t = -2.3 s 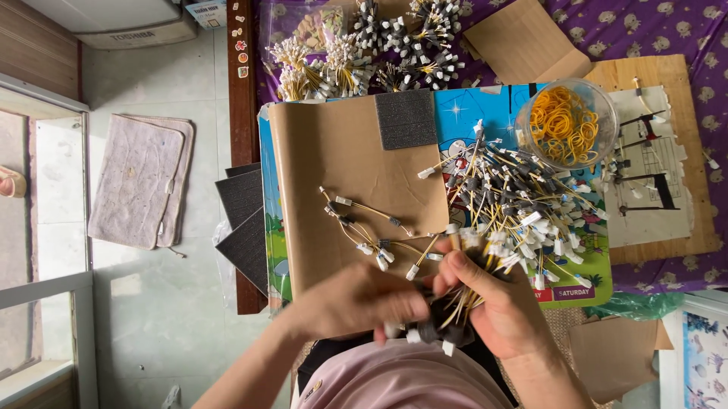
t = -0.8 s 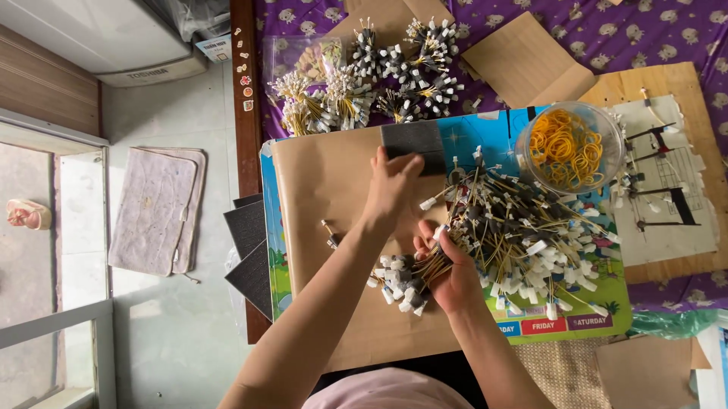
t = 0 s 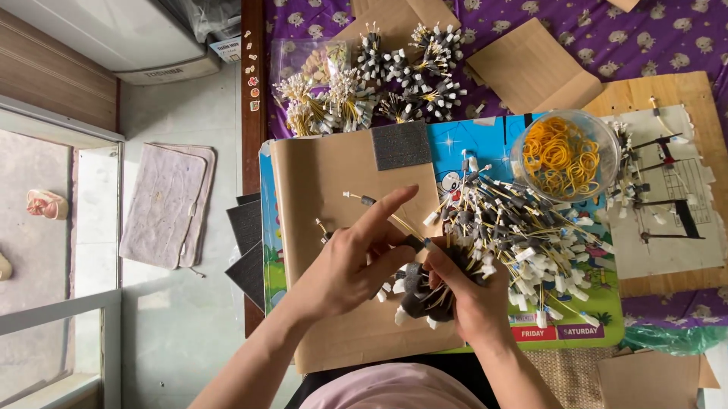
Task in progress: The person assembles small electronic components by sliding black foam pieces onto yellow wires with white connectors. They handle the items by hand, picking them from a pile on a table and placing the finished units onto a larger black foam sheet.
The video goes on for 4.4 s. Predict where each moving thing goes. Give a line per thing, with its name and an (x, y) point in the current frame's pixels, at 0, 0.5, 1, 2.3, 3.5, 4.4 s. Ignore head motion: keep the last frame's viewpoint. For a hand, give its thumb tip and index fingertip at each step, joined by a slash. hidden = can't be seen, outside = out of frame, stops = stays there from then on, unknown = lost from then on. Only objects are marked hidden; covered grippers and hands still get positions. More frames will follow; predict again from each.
bunch of foam-wrapped yellow wires: (438, 284) (450, 301) (446, 302) (436, 308) (424, 320) (471, 303)
yellow wire with white connectors: (392, 217) (395, 244) (387, 226) (366, 248) (324, 318) hidden
black foam strip: (413, 244) (419, 272) (412, 265) (407, 260) (375, 291) hidden
left hand: (408, 252)/(416, 189) (417, 275)/(419, 211) (399, 281)/(396, 290) (392, 291)/(404, 282) (385, 307)/(378, 280) (374, 282)/(372, 271)
right hand: (433, 255)/(433, 246) (429, 286)/(437, 273) (440, 265)/(441, 262) (437, 255)/(443, 251) (408, 269)/(411, 293) (449, 282)/(446, 274)

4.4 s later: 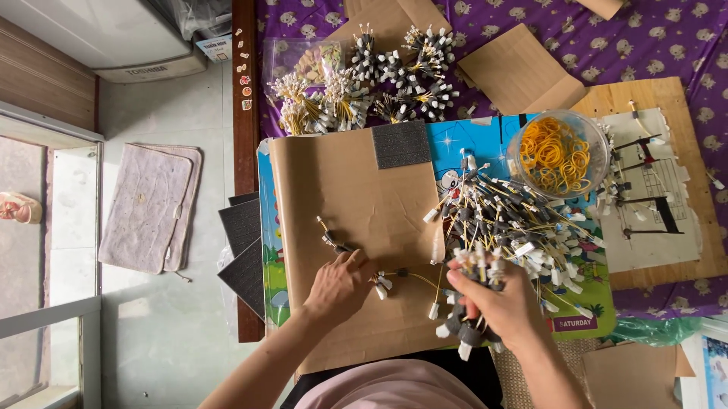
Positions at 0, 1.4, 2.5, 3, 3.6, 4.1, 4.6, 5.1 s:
bunch of foam-wrapped yellow wires: (475, 298) (407, 271) (430, 286) (436, 295) (437, 291) (431, 319) (437, 318) (438, 299)
yellow wire with white connectors: (415, 276) (373, 254) (367, 223) (366, 230) (374, 211) (335, 293) (353, 302) (374, 222)
black foam strip: (403, 160) (403, 160) (373, 297) (400, 261) (399, 254) (381, 261) (378, 266) (411, 246)
left hand: (376, 280)/(373, 270) (397, 199)/(375, 172) (399, 251)/(404, 203) (400, 263)/(382, 245) (392, 274)/(384, 282) (375, 253)/(396, 246) (366, 258)/(379, 231) (397, 283)/(407, 271)
right hand: (453, 277)/(450, 270) (391, 243)/(387, 240) (423, 252)/(413, 238) (415, 276)/(428, 271) (418, 265)/(435, 258) (415, 288)/(409, 285) (409, 289)/(410, 292) (433, 246)/(441, 243)

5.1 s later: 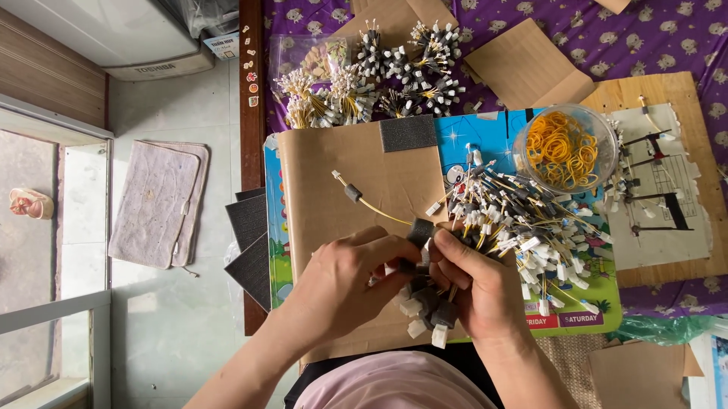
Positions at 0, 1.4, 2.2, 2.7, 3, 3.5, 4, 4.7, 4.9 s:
bunch of foam-wrapped yellow wires: (446, 290) (445, 288) (465, 281) (444, 303) (430, 291) (397, 260) (400, 256) (421, 266) (421, 271)
yellow wire with white connectors: (382, 214) (360, 230) hidden hidden hidden hidden hidden hidden hidden
yellow wire with white connectors: hidden hidden (360, 282) (406, 288) (399, 263) (341, 238) (362, 232) (360, 215) (362, 218)
black foam strip: (420, 235) (414, 278) hidden hidden hidden hidden hidden hidden hidden
black foam strip: (409, 144) (409, 144) (409, 144) (409, 144) (409, 144) (409, 144) (461, 25) (387, 233) (385, 240)
left hand: (406, 272)/(415, 261) (396, 263)/(392, 286) (372, 271)/(368, 268) (403, 288)/(401, 278) (408, 275)/(402, 256) (423, 163)/(389, 149) (433, 29)/(445, 19) (380, 235)/(380, 172) (379, 243)/(376, 177)
right hand: (442, 238)/(450, 235) (431, 242)/(424, 240) (453, 254)/(455, 254) (417, 294)/(425, 296) (408, 269)/(407, 271) (376, 233)/(380, 229) (382, 232)/(374, 223) (403, 243)/(403, 231) (400, 252)/(406, 241)

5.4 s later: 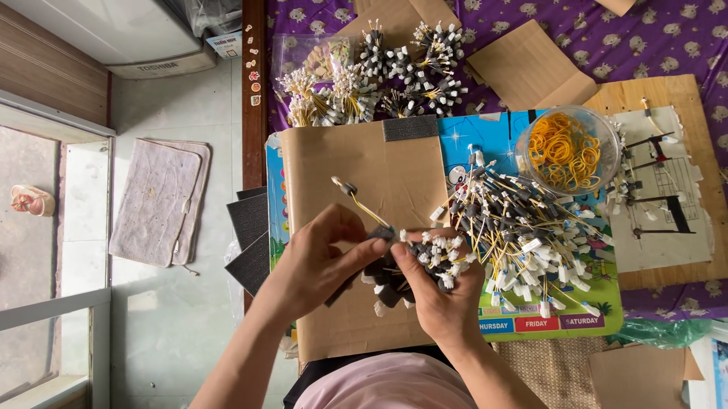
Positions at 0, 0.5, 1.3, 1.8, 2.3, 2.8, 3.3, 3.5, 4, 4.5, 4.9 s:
bunch of foam-wrapped yellow wires: (423, 268) (423, 301) (432, 284) (429, 276) (427, 281) (419, 296) (424, 284) (427, 285) (520, 289) (435, 280) (394, 245)
yellow wire with white connectors: (366, 209) (333, 288) (352, 236) (363, 206) (345, 238) (336, 268) (399, 260) (404, 263) hidden hidden hidden
yellow wire with white connectors: hidden hidden hidden hidden hidden hidden hidden hidden (416, 279) (380, 242) (351, 213)
black foam strip: (370, 250) (369, 250) (395, 240) (399, 222) (387, 236) (380, 251) hidden hidden hidden hidden hidden
left hand: (383, 248)/(362, 243) (357, 230)/(381, 220) (388, 273)/(395, 255) (379, 279)/(400, 236) (384, 270)/(395, 212) (388, 272)/(386, 240) (395, 274)/(355, 308) (399, 280)/(357, 307) (391, 261)/(404, 252) (359, 208)/(365, 222) (422, 149)/(391, 136)
right hand: (400, 248)/(405, 243) (401, 270)/(395, 267) (418, 236)/(423, 251) (423, 229)/(428, 226) (408, 253)/(414, 238) (404, 245)/(398, 262) (418, 251)/(402, 226) (427, 251)/(409, 232) (501, 262)/(497, 253) (412, 264)/(430, 280) (374, 230)/(378, 229)

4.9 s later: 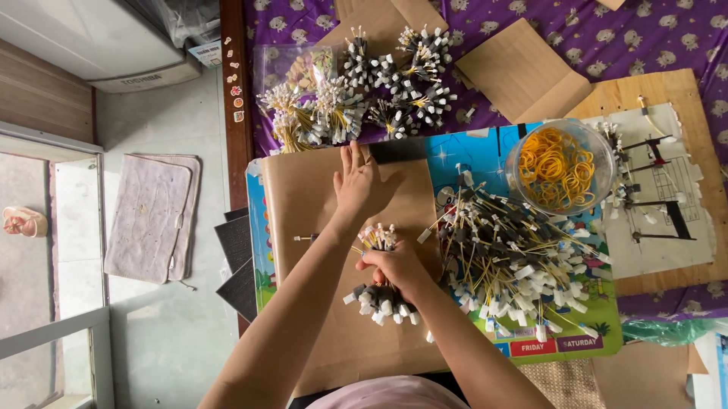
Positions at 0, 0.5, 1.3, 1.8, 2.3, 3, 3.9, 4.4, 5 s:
bunch of foam-wrapped yellow wires: (381, 275) (381, 275) (392, 329) (384, 340) (380, 339) (383, 368) (407, 335) (407, 337) (405, 350)
yellow wire with white connectors: (336, 242) (347, 247) (320, 261) (316, 268) (314, 261) (287, 313) (328, 274) (328, 260) (309, 300)
black foam strip: (399, 157) (451, 59) (351, 289) (344, 300) (339, 297) (334, 301) (364, 293) (361, 291) (354, 303)
left hand: (405, 175)/(374, 159) (426, 39)/(442, 41) (346, 295)/(346, 231) (334, 311)/(334, 256) (337, 302)/(319, 281) (326, 286)/(343, 274) (358, 338)/(365, 327) (356, 343)/(366, 312) (350, 342)/(363, 284)
right hand: (359, 260)/(365, 258) (361, 261)/(358, 262) (373, 295)/(368, 279) (361, 309)/(362, 311) (355, 315)/(362, 309) (366, 331)/(353, 321) (389, 289)/(387, 291) (392, 296)/(403, 279) (380, 314)/(386, 300)

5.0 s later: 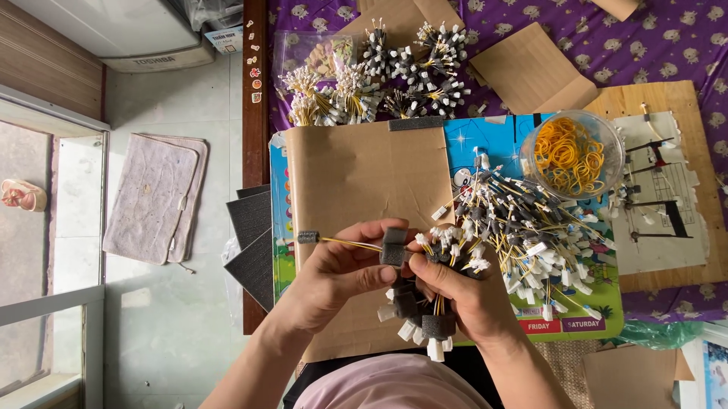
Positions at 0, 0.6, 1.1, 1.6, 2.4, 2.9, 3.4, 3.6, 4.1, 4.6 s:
bunch of foam-wrapped yellow wires: (438, 293) (435, 282) (453, 285) (541, 287) (515, 289) (514, 290) (473, 295) (446, 286) (381, 258) (383, 250)
yellow wire with white connectors: (350, 242) (369, 254) hidden hidden hidden hidden hidden hidden hidden hidden
yellow wire with white connectors: hidden hidden (426, 240) (426, 240) (438, 263) (424, 272) (432, 266) (424, 250) (351, 229) (368, 216)
black foam strip: (394, 247) (401, 276) hidden hidden hidden hidden hidden hidden hidden hidden
black foam strip: (416, 123) (416, 123) (416, 123) (416, 123) (416, 123) (416, 123) (416, 123) (416, 123) (416, 123) outside
left hand: (393, 276)/(404, 227) (385, 261)/(377, 262) (417, 278)/(387, 319) (425, 255)/(438, 249) (433, 282)/(433, 280) (429, 294)/(425, 294) (417, 257)/(417, 264) (402, 253)/(405, 270) (402, 145)/(393, 125) outside
right hand: (415, 260)/(421, 248) (414, 247)/(413, 248) (447, 260)/(443, 249) (526, 254)/(528, 250) (490, 261)/(486, 266) (485, 263)/(484, 271) (451, 272)/(448, 271) (425, 266)/(426, 267) (371, 235)/(375, 237) (364, 226)/(363, 228)

